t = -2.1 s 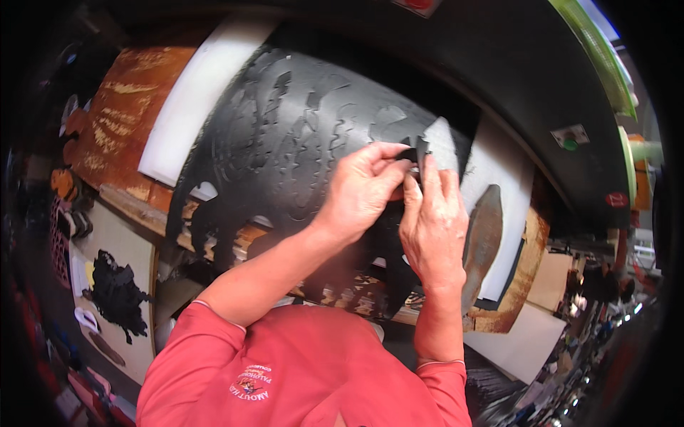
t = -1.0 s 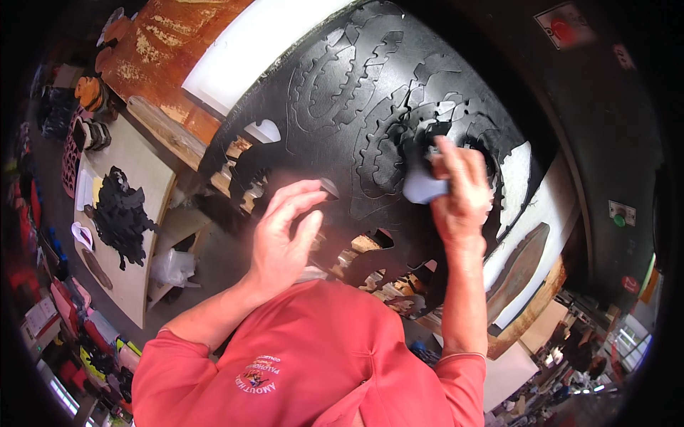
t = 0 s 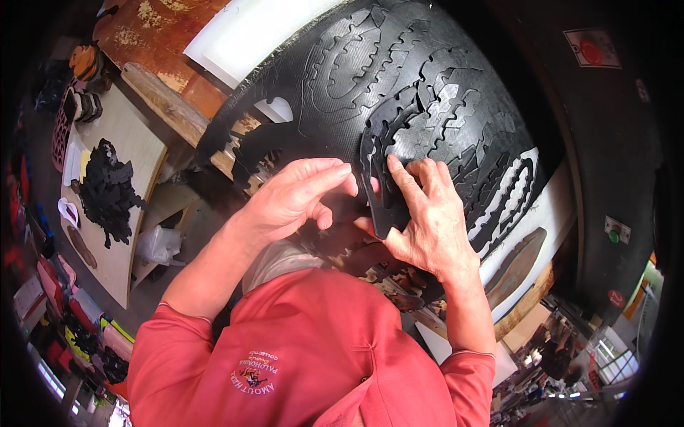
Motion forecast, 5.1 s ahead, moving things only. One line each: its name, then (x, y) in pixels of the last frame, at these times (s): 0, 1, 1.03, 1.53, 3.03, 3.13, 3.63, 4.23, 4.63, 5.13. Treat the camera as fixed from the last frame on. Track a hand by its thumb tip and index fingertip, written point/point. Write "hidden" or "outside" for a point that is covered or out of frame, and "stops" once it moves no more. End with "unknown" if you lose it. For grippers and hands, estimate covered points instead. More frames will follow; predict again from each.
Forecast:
large black die-cut rubber sheet: (369, 139) (373, 130) (373, 130) (369, 129) (365, 131) (365, 131) (373, 131) (356, 140) (356, 138) (357, 126)
bunch of black notched rubber sole pieces: (395, 144) (422, 136) (433, 141) (412, 129) (482, 200) (476, 195) (472, 200) (479, 208) (506, 205) (478, 183)
left hand: (345, 166)/(356, 190) (397, 164)/(392, 162) (397, 161)/(393, 163) (393, 161)/(401, 164) (403, 212)/(402, 201) (415, 201)/(407, 205) (436, 197)/(431, 210) (452, 242)/(446, 209) (434, 220)/(434, 205) (436, 218)/(436, 209)
right hand: (372, 207)/(393, 158) (449, 168)/(451, 163) (460, 163)/(461, 160) (410, 191)/(415, 154) (447, 240)/(458, 228) (441, 237)/(452, 225) (432, 229)/(449, 216) (464, 233)/(459, 228) (501, 241)/(506, 233) (441, 230)/(463, 211)

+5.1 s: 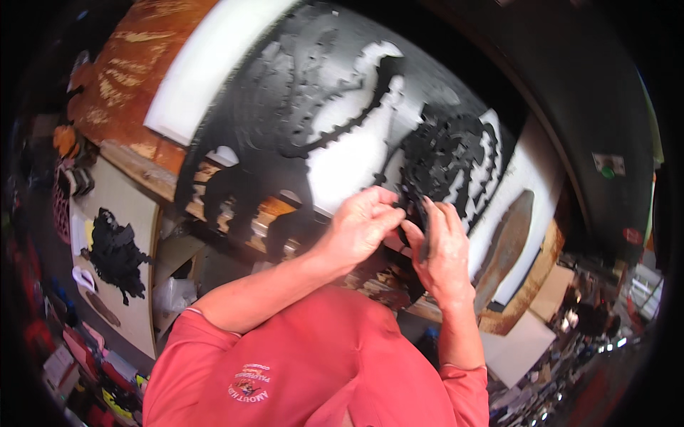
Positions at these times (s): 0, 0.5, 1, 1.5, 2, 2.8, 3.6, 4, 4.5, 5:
bunch of black notched rubber sole pieces: (433, 165) (517, 159) (578, 238) (497, 248) (376, 217) (207, 204) (120, 293) (147, 264) hidden hidden
left hand: (398, 212)/(401, 203) (382, 195)/(383, 183) (399, 207)/(397, 156) (461, 276)/(516, 238) (386, 213)/(408, 177) (206, 200)/(214, 171) (111, 293)/(111, 290) (122, 261)/(127, 269) (100, 249)/(99, 262) (251, 209)/(257, 190)
right hand: (409, 222)/(425, 197) (546, 201)/(541, 198) (585, 251)/(581, 244) (490, 275)/(486, 256) (540, 220)/(526, 156) (230, 206)/(211, 165) (162, 229)/(162, 222) (161, 222)/(160, 220) (190, 223)/(181, 214) (313, 172)/(312, 154)

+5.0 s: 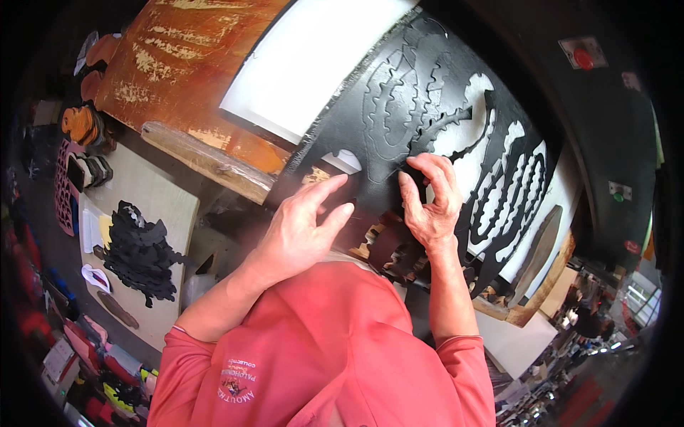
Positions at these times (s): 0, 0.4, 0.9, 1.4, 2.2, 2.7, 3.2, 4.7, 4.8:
large black die-cut rubber sheet: (427, 176) (430, 177) (425, 168) (446, 150) (450, 157) (447, 163) (445, 160) (468, 162) (468, 161)
left hand: (349, 210)/(343, 189) (356, 190)/(357, 182) (358, 195)/(361, 186) (348, 98)/(328, 76) (363, 62)/(355, 64) (366, 63)/(358, 49) (416, 158)/(421, 136) (407, 107)/(401, 102) (410, 108)/(407, 103)
right hand: (404, 176)/(411, 160) (385, 188)/(393, 162) (388, 173)/(397, 145) (399, 126)/(400, 111) (419, 138)/(453, 147) (459, 129)/(490, 145) (483, 125)/(503, 121) (402, 202)/(406, 219) (408, 196)/(410, 216)

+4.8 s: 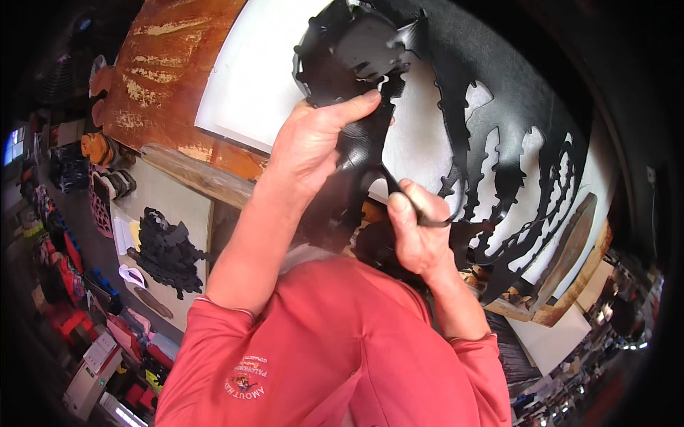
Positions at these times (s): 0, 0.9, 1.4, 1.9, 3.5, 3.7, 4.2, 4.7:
large black die-cut rubber sheet: (449, 149) (434, 138) (438, 155) (437, 151) (439, 163) (432, 178) (418, 163) (392, 162)
left hand: (375, 91)/(378, 85) (364, 85)/(363, 102) (373, 79)/(366, 81) (371, 64)/(381, 70) (330, 183)/(339, 186) (327, 187)/(337, 190) (331, 190)/(337, 189) (333, 176)/(334, 175)
right hand: (389, 194)/(397, 216) (364, 183)/(382, 178) (370, 217)/(393, 239) (378, 211)/(391, 226) unknown

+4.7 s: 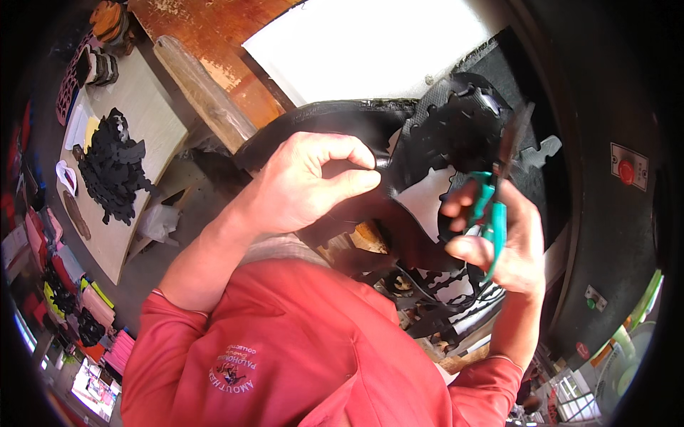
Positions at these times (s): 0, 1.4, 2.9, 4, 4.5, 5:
large black die-cut rubber sheet: (427, 197) (372, 197) (358, 199) (367, 206) (373, 210) (380, 208)
teal-handled scissors: (494, 187) (441, 194) (456, 265) (451, 279) (452, 278) (435, 273)
left hand: (368, 181)/(366, 179) (339, 228)/(342, 263) (339, 244)/(345, 261) (350, 248)/(345, 288) (351, 249)/(368, 269) (307, 264)/(304, 259)
right hand: (440, 255)/(460, 207) (396, 274)/(409, 225) (481, 301)/(458, 273) (469, 305)/(447, 285) (472, 303)/(448, 280) (444, 312)/(434, 276)

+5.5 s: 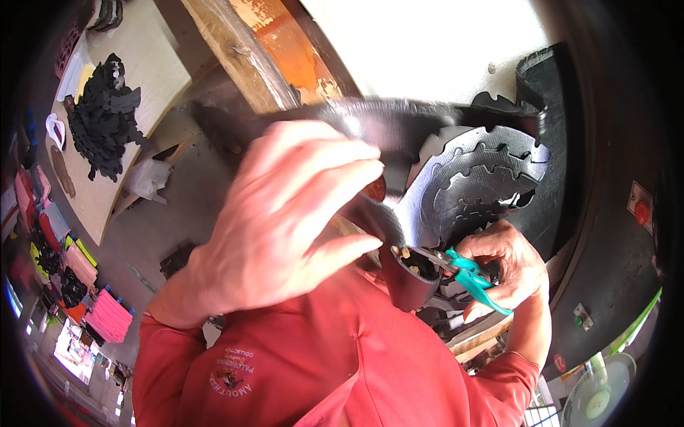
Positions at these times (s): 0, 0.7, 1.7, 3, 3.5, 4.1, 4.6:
large black die-cut rubber sheet: (438, 197) (462, 202) (469, 204) (475, 204) (473, 206) (474, 191) (473, 189)
teal-handled scissors: (454, 267) (471, 276) (475, 291) (467, 293) (452, 289) (441, 289) (441, 288)
left hand: (353, 234)/(351, 180) (370, 221)/(364, 213) (390, 212)/(393, 230) (390, 221)/(393, 241) (383, 214)/(389, 241) (380, 200)/(393, 221) (388, 208)/(387, 227)
right hand: (460, 294)/(452, 271) (486, 307)/(471, 279) (486, 323)/(487, 290) (464, 330)/(496, 293) (443, 334)/(482, 300) (438, 316)/(462, 296) (432, 316)/(458, 296)

